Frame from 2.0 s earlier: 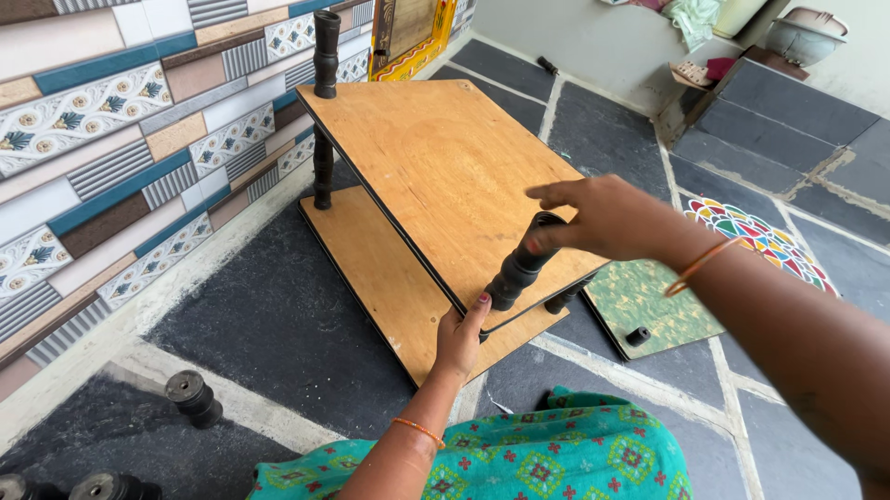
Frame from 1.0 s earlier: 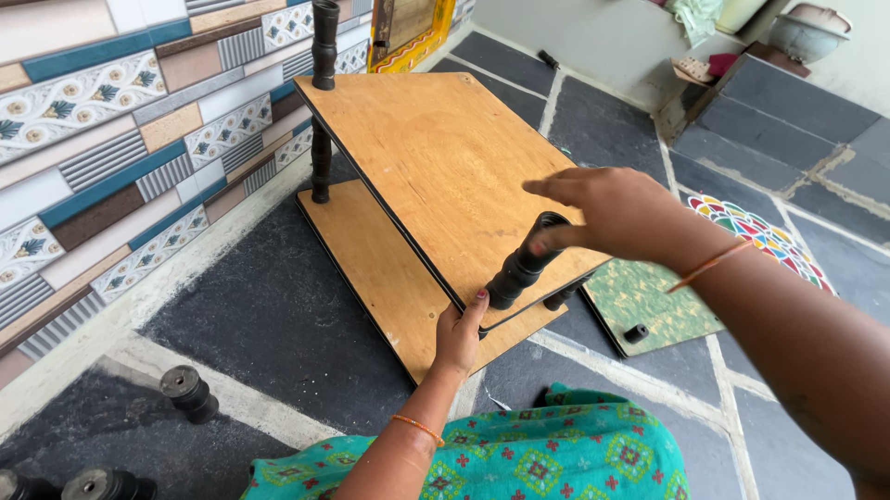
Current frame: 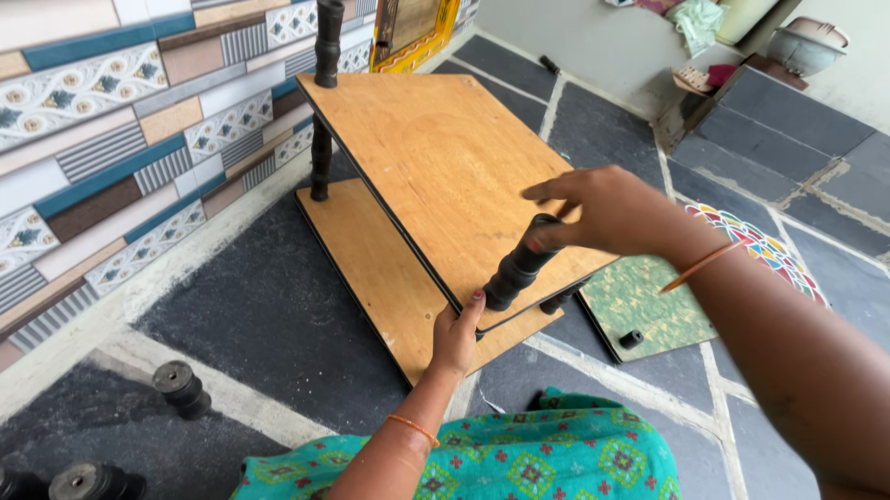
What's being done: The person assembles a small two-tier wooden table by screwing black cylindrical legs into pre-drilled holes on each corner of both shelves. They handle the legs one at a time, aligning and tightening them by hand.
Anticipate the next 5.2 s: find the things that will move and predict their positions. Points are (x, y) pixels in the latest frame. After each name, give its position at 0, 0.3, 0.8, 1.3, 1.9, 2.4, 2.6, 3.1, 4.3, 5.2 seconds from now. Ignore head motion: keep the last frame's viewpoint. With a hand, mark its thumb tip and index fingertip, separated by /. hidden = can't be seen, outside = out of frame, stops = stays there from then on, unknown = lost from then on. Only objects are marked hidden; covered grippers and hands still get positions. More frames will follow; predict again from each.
right hand: (528, 241)/(530, 206) (530, 232)/(551, 218) (534, 243)/(542, 217) (527, 245)/(539, 217) (523, 239)/(552, 216) (528, 243)/(544, 213) (515, 242)/(550, 206) (515, 241)/(549, 220) (513, 243)/(542, 229) (506, 246)/(541, 220)

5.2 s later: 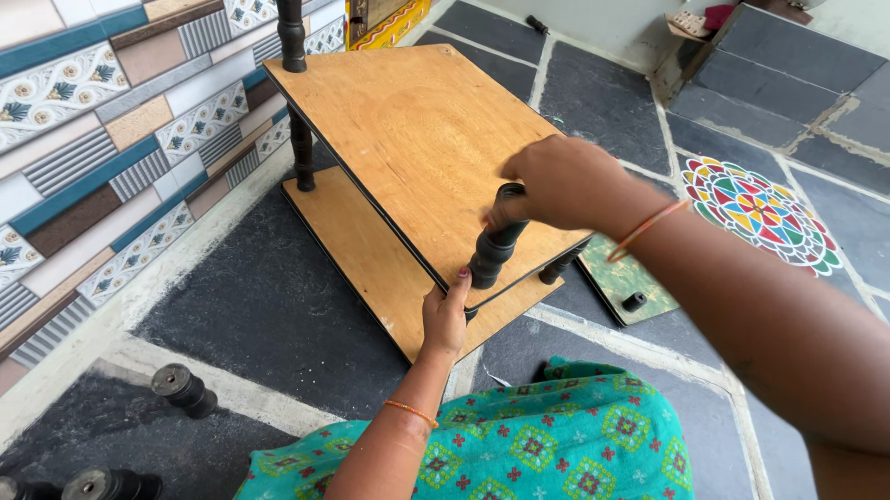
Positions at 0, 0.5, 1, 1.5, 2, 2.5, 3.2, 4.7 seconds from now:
two-tier wooden table: (427, 162) (429, 159) (426, 161) (426, 164) (422, 157) (434, 154) (433, 152) (452, 160)
left hand: (463, 270)/(475, 267) (464, 272)/(474, 268) (464, 272)/(474, 269) (463, 268)/(471, 265) (463, 270)/(473, 267) (477, 292)/(476, 268) (485, 300)/(480, 268) (469, 297)/(471, 277)
right hand: (489, 223)/(525, 194) (496, 211)/(555, 204) (509, 224)/(528, 191) (488, 212)/(532, 185) (508, 219)/(512, 187) (500, 224)/(492, 152) (485, 183)/(506, 181) (479, 205)/(501, 188)

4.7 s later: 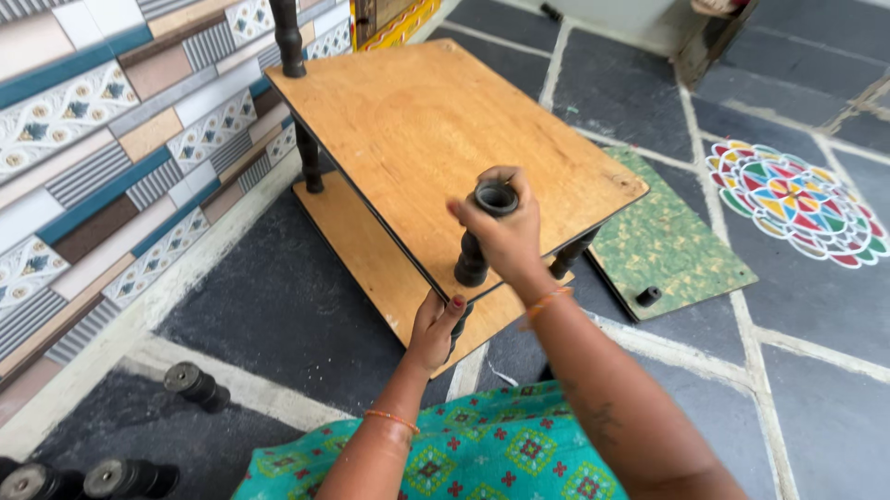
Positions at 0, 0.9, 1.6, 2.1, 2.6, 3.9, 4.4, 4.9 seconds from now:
left hand: (459, 299)/(465, 278) (465, 303)/(466, 280) (465, 303)/(463, 278) (465, 302)/(467, 273) (469, 304)/(469, 280) (468, 305)/(466, 277) (468, 302)/(452, 267) (378, 268)/(396, 279)
right hand: (457, 208)/(480, 190) (458, 213)/(479, 203) (457, 229)/(471, 220) (463, 260)/(489, 224) (471, 248)/(477, 195) (471, 204)/(486, 189) (466, 201)/(487, 188) (516, 257)/(524, 230)

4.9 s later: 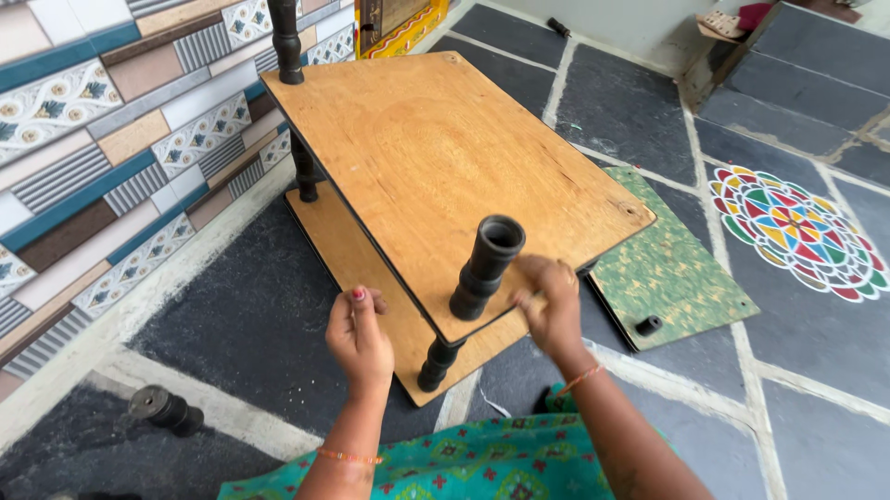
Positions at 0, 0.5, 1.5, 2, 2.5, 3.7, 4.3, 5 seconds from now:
two-tier wooden table: (438, 176) (465, 165) (465, 165) (465, 168) (491, 170) (486, 165) (481, 188) (429, 186)
black cylindrical leg: (485, 268) (485, 268) (478, 262) (477, 263) (470, 258) (457, 256) (385, 258) (296, 221)
left hand: (360, 292)/(380, 303) (523, 283)/(499, 263) (531, 236)/(515, 217) (533, 250)/(522, 225) (537, 243)/(506, 198) (502, 260)/(485, 248) (436, 272)/(415, 262) (324, 232)/(302, 210)
right hand: (510, 285)/(520, 254) (509, 299)/(510, 261) (502, 299)/(508, 263) (501, 300)/(508, 265) (465, 334)/(487, 301) (564, 274)/(529, 251) (495, 296)/(480, 288) (575, 312)/(591, 255)

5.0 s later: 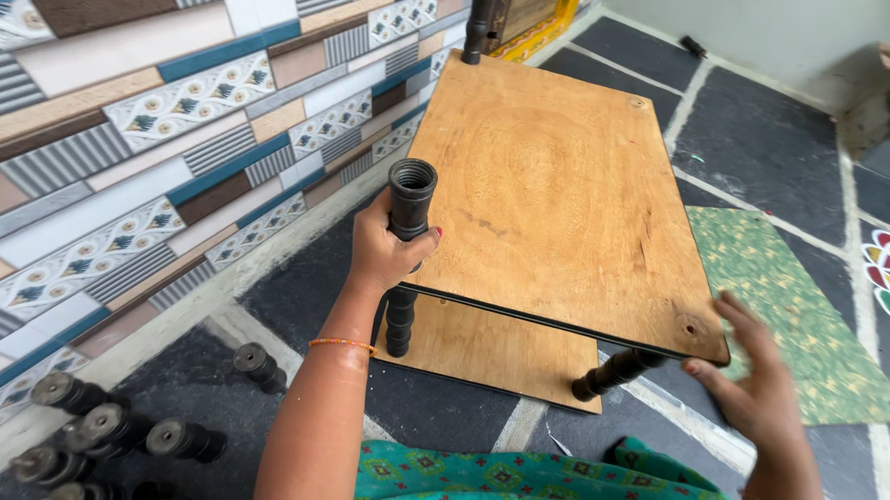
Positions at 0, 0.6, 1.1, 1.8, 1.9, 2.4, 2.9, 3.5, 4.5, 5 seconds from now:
two-tier wooden table: (542, 201) (537, 195) (553, 192) (527, 194) (511, 201) (494, 191) (509, 206) (512, 205) (488, 203) (508, 214)
black cylindrical leg: (409, 215) (406, 215) (416, 209) (380, 195) (342, 186) (296, 167) (326, 121) (339, 106) (385, 115) (384, 106)
small black cylindrical foot cap: (762, 392) (762, 392) (762, 392) (762, 392) (762, 392) (762, 392) (762, 392) (762, 392) (762, 392) (785, 380)
left hand: (437, 231)/(421, 207) (427, 229)/(408, 211) (417, 241)/(370, 201) (376, 252)/(311, 237) (342, 247)/(276, 240) (440, 279)/(348, 273) (423, 264)/(349, 232) (437, 276)/(415, 256) (434, 240)/(428, 225) (430, 236)/(425, 225)
right hand: (679, 359)/(708, 301) (661, 340)/(659, 297) (653, 347)/(657, 298) (628, 346)/(615, 302) (591, 357)/(574, 309) (540, 363)/(532, 310) (500, 376)/(509, 325) (457, 371)/(475, 320) (662, 313)/(669, 294) (758, 370)/(791, 361)

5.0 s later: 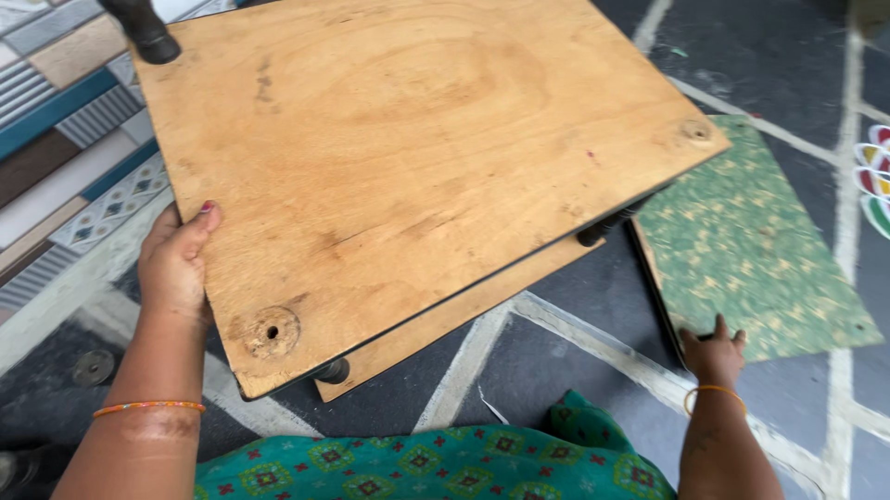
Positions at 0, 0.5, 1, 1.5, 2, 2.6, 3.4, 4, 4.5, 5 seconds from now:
two-tier wooden table: (410, 160) (453, 139) (456, 146) (456, 146) (456, 146) (456, 146) (456, 146) (478, 163) (475, 172) (469, 146)
black cylindrical leg: (143, 25) (126, 59) (107, 20) (107, 20) (107, 20) (107, 20) (107, 20) hidden hidden (118, 56)
black cylindrical leg: hidden outside outside outside outside outside (458, 382) (463, 243) (447, 242) (372, 281)
small black cylindrical foot cap: (706, 337) (564, 331) (259, 407) (253, 391) (256, 384) stops
left hand: (208, 211)/(214, 193) (198, 210)/(201, 194) outside outside outside outside (57, 365)/(80, 321) (248, 326)/(311, 303) (262, 317)/(314, 295) (284, 403)/(267, 331)
right hand: (682, 325)/(720, 313) (542, 334)/(555, 321) (181, 458)/(154, 432) (191, 433)/(167, 396) (152, 435)/(131, 408) (182, 489)/(172, 444) (490, 376)/(497, 322) (487, 183)/(461, 164) (457, 180)/(443, 165) (339, 265)/(371, 196)

